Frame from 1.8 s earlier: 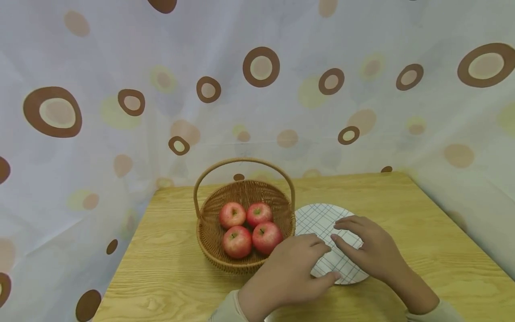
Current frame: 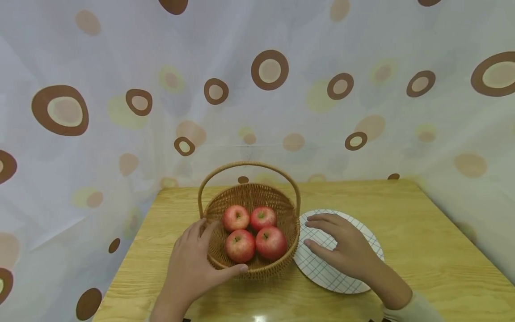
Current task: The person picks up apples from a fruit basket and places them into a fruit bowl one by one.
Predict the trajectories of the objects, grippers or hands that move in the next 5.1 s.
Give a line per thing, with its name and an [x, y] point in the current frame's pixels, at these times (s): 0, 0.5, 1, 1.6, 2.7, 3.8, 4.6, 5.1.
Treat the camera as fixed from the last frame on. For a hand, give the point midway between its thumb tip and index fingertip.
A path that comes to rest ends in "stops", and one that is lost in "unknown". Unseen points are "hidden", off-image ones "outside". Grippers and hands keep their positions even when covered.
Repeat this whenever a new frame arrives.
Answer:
left hand: [239, 239] [231, 236] [229, 238] [230, 236] [233, 239] stops
right hand: [309, 232] [298, 228] [289, 231] [285, 236] [278, 235] [273, 240] [271, 242] [270, 244]

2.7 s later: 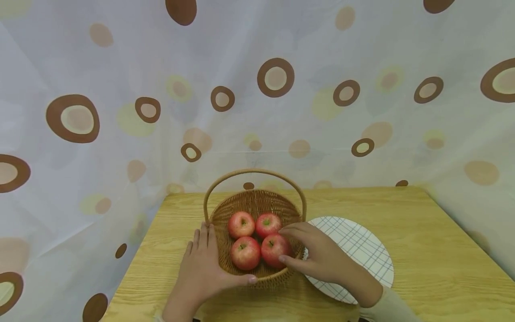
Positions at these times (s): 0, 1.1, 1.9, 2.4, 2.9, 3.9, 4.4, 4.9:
red apple: [275, 251] [275, 252] [273, 253] [272, 253] [269, 252] [275, 237] [287, 232] [302, 228]
right hand: [284, 242] [279, 247] [277, 248] [275, 251] [270, 245] [276, 234] [289, 228] [304, 225]

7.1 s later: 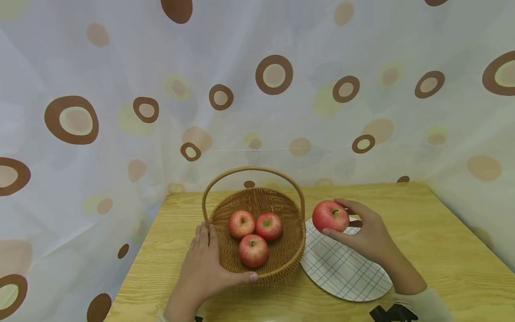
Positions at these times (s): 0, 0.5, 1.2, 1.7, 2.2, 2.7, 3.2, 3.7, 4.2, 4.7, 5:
red apple: [331, 218] [345, 216] [353, 223] [355, 227] stops
right hand: [332, 213] [344, 211] [351, 218] [353, 222] [354, 224] [355, 223] [349, 218] [337, 219] [328, 223] [319, 227] [314, 230]

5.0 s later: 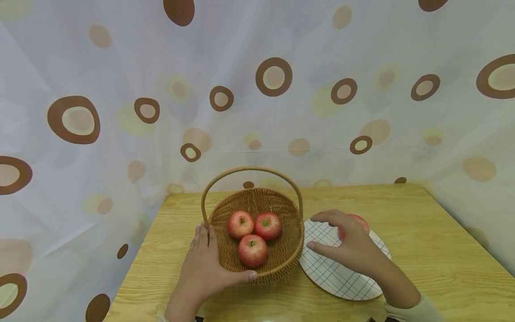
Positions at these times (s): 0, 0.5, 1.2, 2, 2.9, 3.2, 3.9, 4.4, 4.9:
right hand: [312, 229] [303, 234] [291, 237] [280, 240] [269, 242] [268, 242] [263, 251] [257, 249] [256, 249]

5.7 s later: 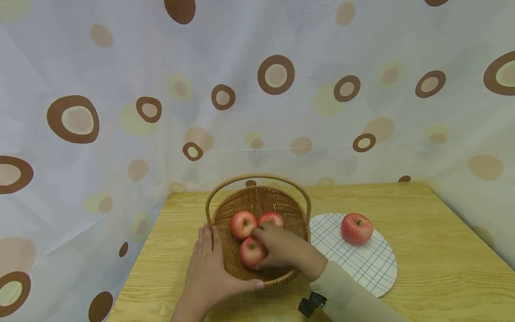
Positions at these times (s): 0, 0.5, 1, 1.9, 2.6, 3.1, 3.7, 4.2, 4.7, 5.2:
red apple: [253, 252] [252, 257] [252, 259] [253, 256] [263, 239] [271, 233] [281, 229] [288, 228] [296, 226] [308, 219]
right hand: [260, 250] [260, 255] [256, 255] [258, 250] [267, 238] [275, 232] [285, 227] [292, 227] [301, 224] [313, 217]

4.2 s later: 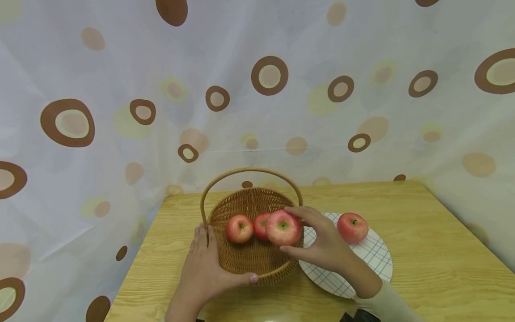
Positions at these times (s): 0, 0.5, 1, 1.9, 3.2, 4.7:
red apple: [283, 229] [291, 226] [303, 219] [313, 214] [317, 216] [314, 232]
right hand: [287, 227] [296, 225] [308, 217] [318, 213] [321, 214] [315, 229]

